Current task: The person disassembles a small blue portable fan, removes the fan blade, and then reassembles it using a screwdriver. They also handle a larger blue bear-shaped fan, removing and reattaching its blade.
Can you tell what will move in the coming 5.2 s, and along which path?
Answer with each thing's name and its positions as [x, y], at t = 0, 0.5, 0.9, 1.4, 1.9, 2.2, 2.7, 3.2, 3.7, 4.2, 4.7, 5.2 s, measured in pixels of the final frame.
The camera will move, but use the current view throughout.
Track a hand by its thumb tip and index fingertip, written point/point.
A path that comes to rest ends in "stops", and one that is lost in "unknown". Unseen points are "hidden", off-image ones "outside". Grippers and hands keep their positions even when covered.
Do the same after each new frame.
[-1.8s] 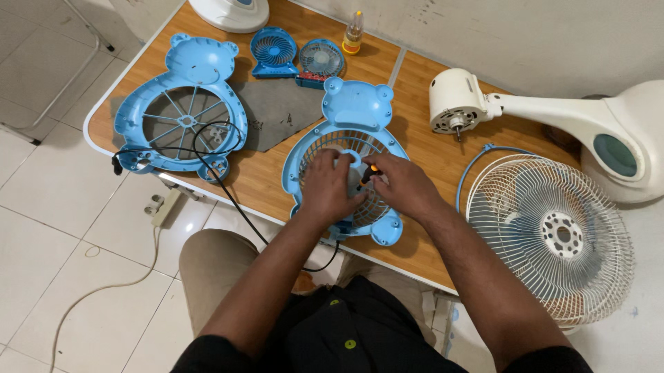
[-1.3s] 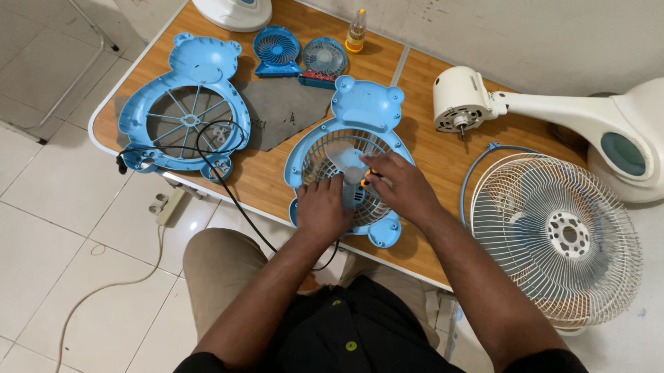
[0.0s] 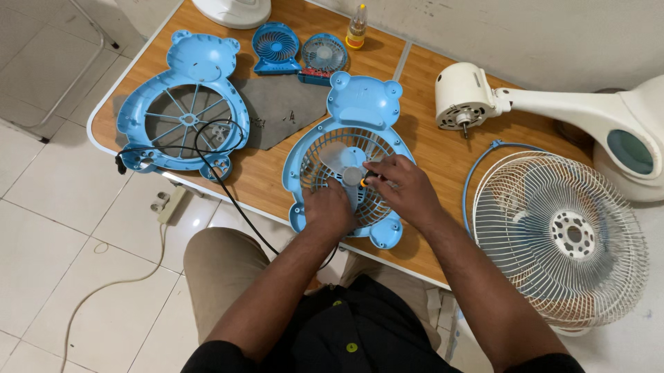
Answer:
blue bear-shaped fan housing with grille, blade and cord: [350, 168] [349, 167] [350, 167] [349, 168] [349, 167] [349, 167] [353, 169] [356, 169] [366, 165] [423, 100] [391, 86] [355, 114]
orange and black screwdriver: [367, 178] [370, 176] [368, 177] [367, 179] [367, 178] [369, 176] [441, 152] [431, 195] [437, 191] [445, 185] stops
left hand: [355, 218]/[329, 189] [354, 219]/[325, 178] [354, 219]/[326, 174] [361, 224]/[328, 177] [360, 224]/[328, 174] [360, 223]/[328, 174] [358, 225]/[326, 169] [316, 171]/[280, 145] [316, 164]/[312, 161] [375, 109]/[364, 112] [318, 94]/[351, 103] [286, 114]/[324, 100]
right hand: [370, 184]/[367, 164] [371, 182]/[367, 162] [372, 182]/[366, 164] [372, 184]/[363, 162] [369, 182]/[362, 159] [372, 181]/[365, 161] [443, 158]/[453, 147] [425, 199]/[434, 196] [408, 193]/[396, 191] [446, 153]/[474, 118] [405, 151]/[432, 108] [377, 158]/[375, 131]

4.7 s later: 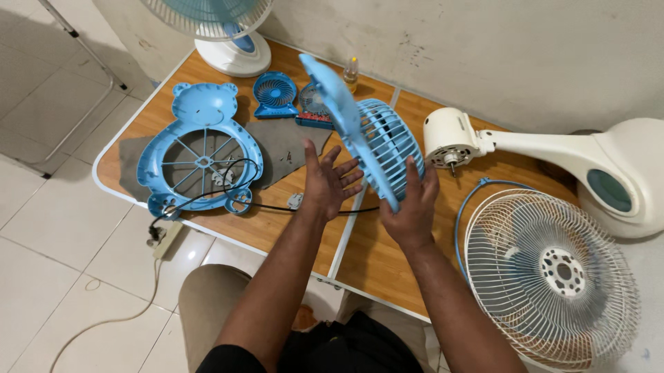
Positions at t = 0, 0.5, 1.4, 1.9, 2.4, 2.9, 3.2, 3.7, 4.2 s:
blue bear-shaped fan housing with grille, blade and cord: [371, 140] [340, 164] [354, 157] [397, 150] [407, 168] [404, 179] [398, 184] [391, 189] [372, 194]
small dark screw: hidden hidden hidden hidden hidden [281, 175] [289, 167] [310, 158] [310, 158]
left hand: [305, 144]/[338, 149] [275, 161]/[312, 147] [303, 174]/[311, 173] [301, 231]/[300, 223] [301, 208]/[294, 205] [286, 178]/[280, 171] [288, 166]/[282, 161] [319, 176]/[320, 176] [313, 214]/[321, 198]
right hand: [389, 196]/[411, 159] [362, 202]/[359, 178] [365, 219]/[379, 179] [404, 207]/[446, 171] [447, 212]/[452, 190] [451, 222]/[436, 200] [447, 223]/[432, 204] [441, 228]/[424, 211] [437, 212]/[424, 202]

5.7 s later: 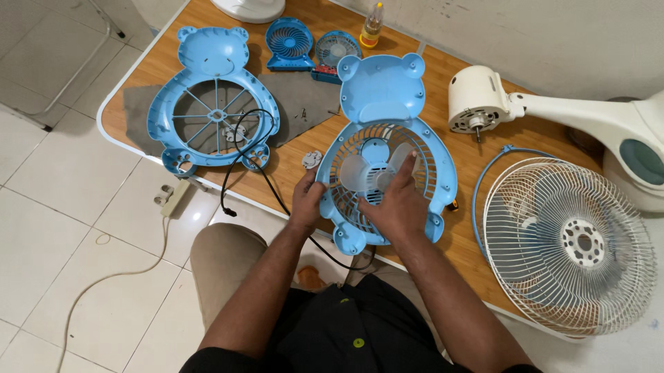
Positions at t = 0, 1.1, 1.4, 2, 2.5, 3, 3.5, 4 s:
blue bear-shaped fan housing with grille, blade and cord: [384, 164] [381, 161] [380, 161] [369, 159] [368, 158] [373, 156] [373, 162] [369, 165]
left hand: [322, 187]/[329, 165] [318, 186]/[328, 171] [318, 185]/[328, 170] [315, 182]/[323, 176] [357, 174]/[352, 147] [382, 162]/[361, 156] [377, 161]/[362, 164] [374, 168]/[358, 169]
right hand: [361, 203]/[418, 154] [359, 201]/[408, 154] [359, 201]/[408, 154] [367, 197]/[391, 164] [373, 180]/[392, 161] [392, 161]/[384, 169] [386, 165]/[380, 171] [384, 170]/[382, 174]

